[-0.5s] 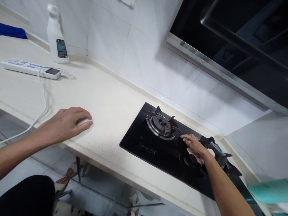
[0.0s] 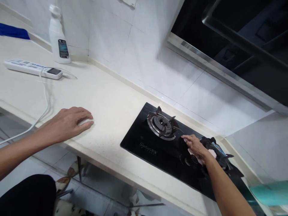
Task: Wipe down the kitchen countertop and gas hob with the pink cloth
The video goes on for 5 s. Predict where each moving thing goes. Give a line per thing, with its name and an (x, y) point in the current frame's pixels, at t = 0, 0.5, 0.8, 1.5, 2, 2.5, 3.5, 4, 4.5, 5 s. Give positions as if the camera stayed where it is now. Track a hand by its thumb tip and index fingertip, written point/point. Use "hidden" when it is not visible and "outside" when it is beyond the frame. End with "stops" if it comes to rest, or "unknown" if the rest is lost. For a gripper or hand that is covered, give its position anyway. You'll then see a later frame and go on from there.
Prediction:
pink cloth: (196, 150) (194, 148) (193, 146) (188, 139) (178, 145) (134, 141) (243, 212) (149, 171) (110, 157) (137, 162)
left hand: (91, 122)/(92, 120) (91, 122)/(92, 120) (90, 123)/(92, 121) (90, 121)/(91, 120) (91, 121)/(93, 120) (91, 122)/(93, 121) (91, 121)/(93, 119) (93, 122)/(95, 120) (103, 152)/(113, 135) (145, 190)/(145, 165)

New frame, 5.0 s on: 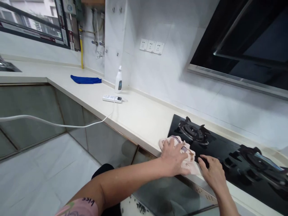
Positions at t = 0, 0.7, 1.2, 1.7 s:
pink cloth: (180, 154) (112, 109) (136, 130) (191, 173)
left hand: (191, 174)/(187, 157) (120, 109)/(115, 106) (140, 135)/(137, 129) (182, 181)/(188, 178)

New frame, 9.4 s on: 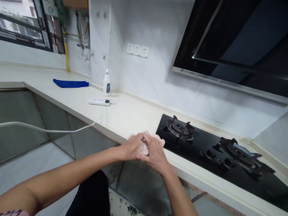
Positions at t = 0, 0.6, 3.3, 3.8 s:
pink cloth: (146, 146) (155, 153) (212, 167) (287, 208)
left hand: (145, 158)/(149, 141) (100, 129)/(103, 128) unknown
right hand: (138, 155)/(143, 136) (156, 163)/(154, 153) (210, 170)/(212, 165) (281, 204)/(284, 209)

